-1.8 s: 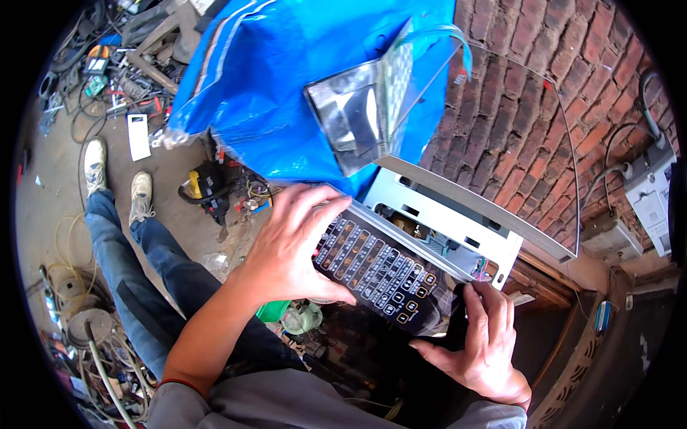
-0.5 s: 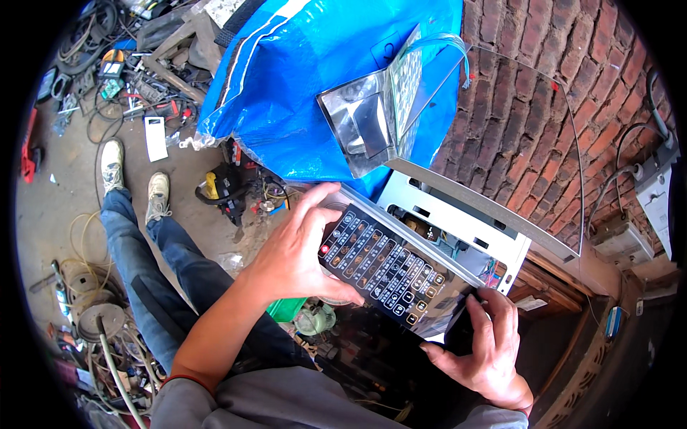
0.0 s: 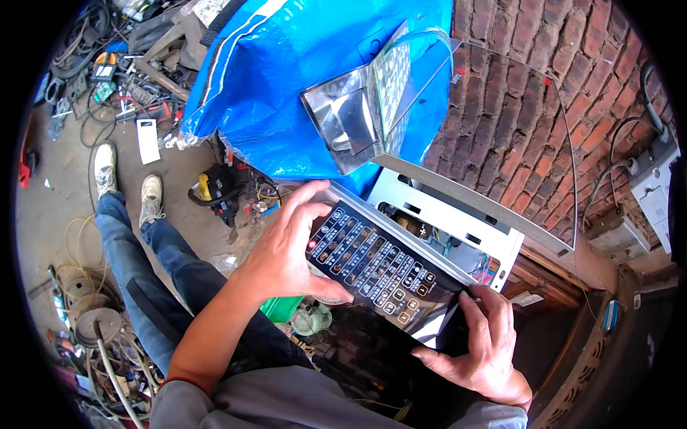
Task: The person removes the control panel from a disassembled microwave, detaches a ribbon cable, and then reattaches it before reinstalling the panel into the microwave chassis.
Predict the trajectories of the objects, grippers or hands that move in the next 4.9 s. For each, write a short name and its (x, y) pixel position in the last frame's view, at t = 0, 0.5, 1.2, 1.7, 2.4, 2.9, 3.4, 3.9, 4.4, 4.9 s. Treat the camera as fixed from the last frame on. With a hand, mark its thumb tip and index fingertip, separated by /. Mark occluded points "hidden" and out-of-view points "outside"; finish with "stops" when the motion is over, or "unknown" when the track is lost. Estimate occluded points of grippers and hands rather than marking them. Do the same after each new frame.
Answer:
microwave control panel with black keypad: (382, 268) (385, 271) (388, 270) (388, 271) (387, 271) (389, 264) (390, 260) (393, 259) (393, 261) (384, 263)
left hand: (345, 298)/(330, 208) (346, 296)/(326, 208) (347, 294)/(327, 208) (349, 294)/(330, 209) (345, 293)/(326, 211) (346, 288)/(325, 212) (354, 288)/(331, 208) (357, 289)/(329, 210) (356, 288)/(331, 206) (355, 292)/(347, 206)
right hand: (421, 349)/(471, 297) (455, 335)/(469, 311) (472, 316)/(472, 311) (472, 319)/(474, 313) (469, 311)/(470, 313) (470, 303)/(471, 305) (475, 307)/(476, 305) (479, 305)/(477, 305) (475, 306)/(476, 302) (417, 353)/(467, 282)

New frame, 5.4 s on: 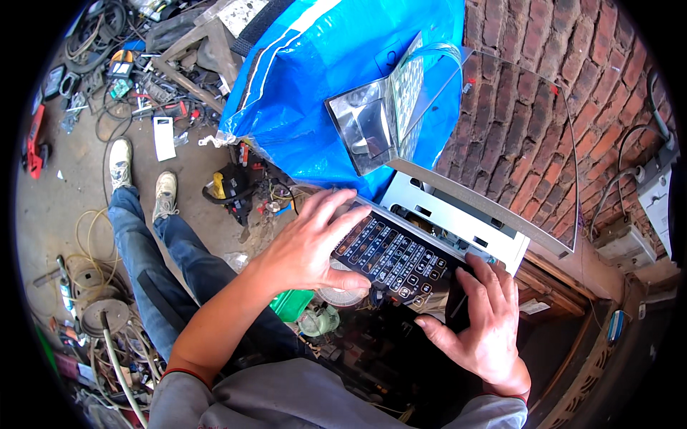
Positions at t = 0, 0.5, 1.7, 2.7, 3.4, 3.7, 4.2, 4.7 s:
microwave control panel with black keypad: (395, 261) (395, 260) (400, 250) (419, 274) (401, 269) (401, 271) (398, 275) (402, 277)
left hand: (364, 288)/(364, 210) (368, 287)/(370, 213) (367, 300)/(358, 238) (387, 244)/(390, 232) (391, 235)/(394, 224) (393, 234)/(395, 221) stops
right hand: (424, 322)/(468, 273) (426, 312)/(464, 260) (380, 316)/(409, 291) (404, 299)/(426, 281) (371, 281)/(389, 277) (379, 282)/(395, 281) (385, 274)/(399, 275) (390, 278)/(404, 279)

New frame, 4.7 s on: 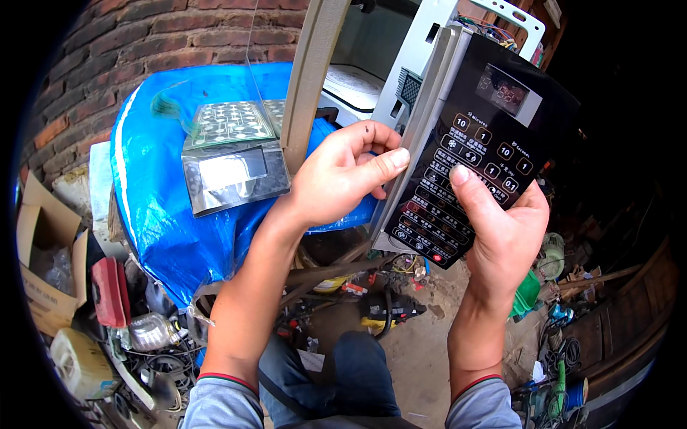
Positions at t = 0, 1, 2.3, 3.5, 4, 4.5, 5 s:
microwave control panel with black keypad: (472, 152) (464, 147) (463, 145) (459, 148) stops
left hand: (411, 152)/(403, 149) (405, 145)/(404, 144) (406, 139)/(409, 140) (401, 143)/(396, 134) (403, 145)/(403, 102) (398, 138)/(401, 105) (413, 161)/(400, 106)
right hand: (463, 171)/(471, 150) (456, 149)/(462, 128) unknown

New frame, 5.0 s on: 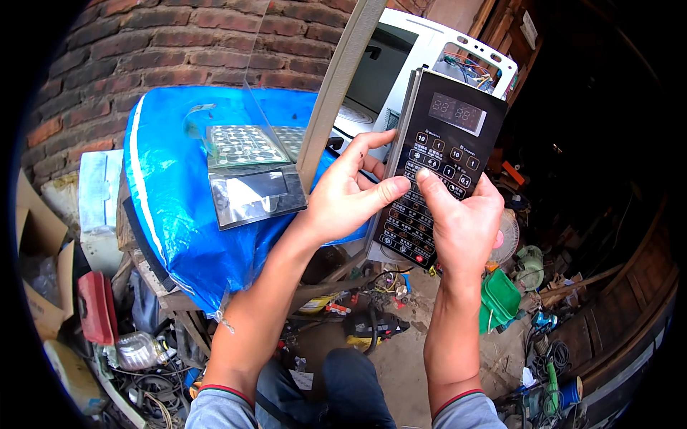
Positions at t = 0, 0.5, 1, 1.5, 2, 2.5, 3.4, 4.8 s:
left hand: (403, 183)/(391, 136) (407, 184)/(389, 133) (403, 180)/(387, 132) (402, 179)/(384, 132) (402, 181)/(383, 132) (400, 177)/(388, 134) (395, 165)/(392, 155) (395, 163)/(396, 162)
right hand: (427, 171)/(430, 155) (424, 172)/(429, 154) (423, 173)/(445, 153) (437, 185)/(504, 152) (472, 181)/(492, 150) (476, 171)/(483, 159) (474, 192)/(484, 181) (481, 177)/(487, 169)

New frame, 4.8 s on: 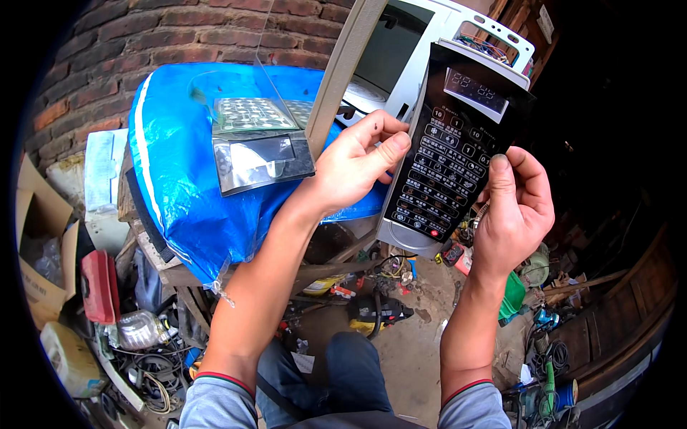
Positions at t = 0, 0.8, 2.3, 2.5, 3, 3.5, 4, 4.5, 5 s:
left hand: (409, 137)/(409, 138) (407, 136)/(405, 142) (410, 138)/(403, 139) (409, 138)/(402, 140) (406, 139)/(401, 142) (435, 155)/(402, 143) (460, 112)/(397, 121) (485, 98)/(423, 75) (477, 51)/(440, 77)
right hand: (497, 156)/(503, 149) (490, 140)/(495, 131) (492, 139)/(493, 139) (490, 139)/(492, 138) (477, 146)/(497, 145) (444, 121)/(485, 111) (467, 117)/(494, 117) (493, 120)/(487, 123) (520, 99)/(496, 122)

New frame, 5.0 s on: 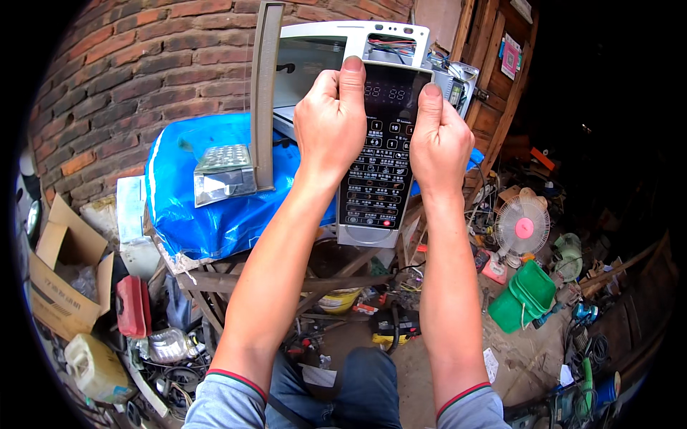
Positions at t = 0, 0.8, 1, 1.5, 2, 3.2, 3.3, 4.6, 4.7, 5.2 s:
microwave control panel with black keypad: (381, 156) (371, 153) (373, 153) (366, 155) (365, 151) (334, 140) (335, 138) (379, 222) (378, 227) (384, 163)
left hand: (358, 61)/(354, 93) (362, 54)/(343, 97) (359, 55)/(342, 94) (397, 194)/(336, 143) (390, 228)/(328, 148) (369, 119)/(314, 97) (368, 121)/(312, 97) (326, 183)/(355, 231) (332, 192)/(359, 240) (354, 176)/(379, 225)
right hand: (420, 84)/(421, 114) (397, 169)/(401, 188) (381, 226)/(378, 223) (367, 239)/(372, 220) (364, 238)/(372, 214) (323, 226)/(341, 207) (322, 228)/(340, 208) (398, 276)/(384, 269) (421, 253)/(410, 248) (438, 138)/(412, 109)

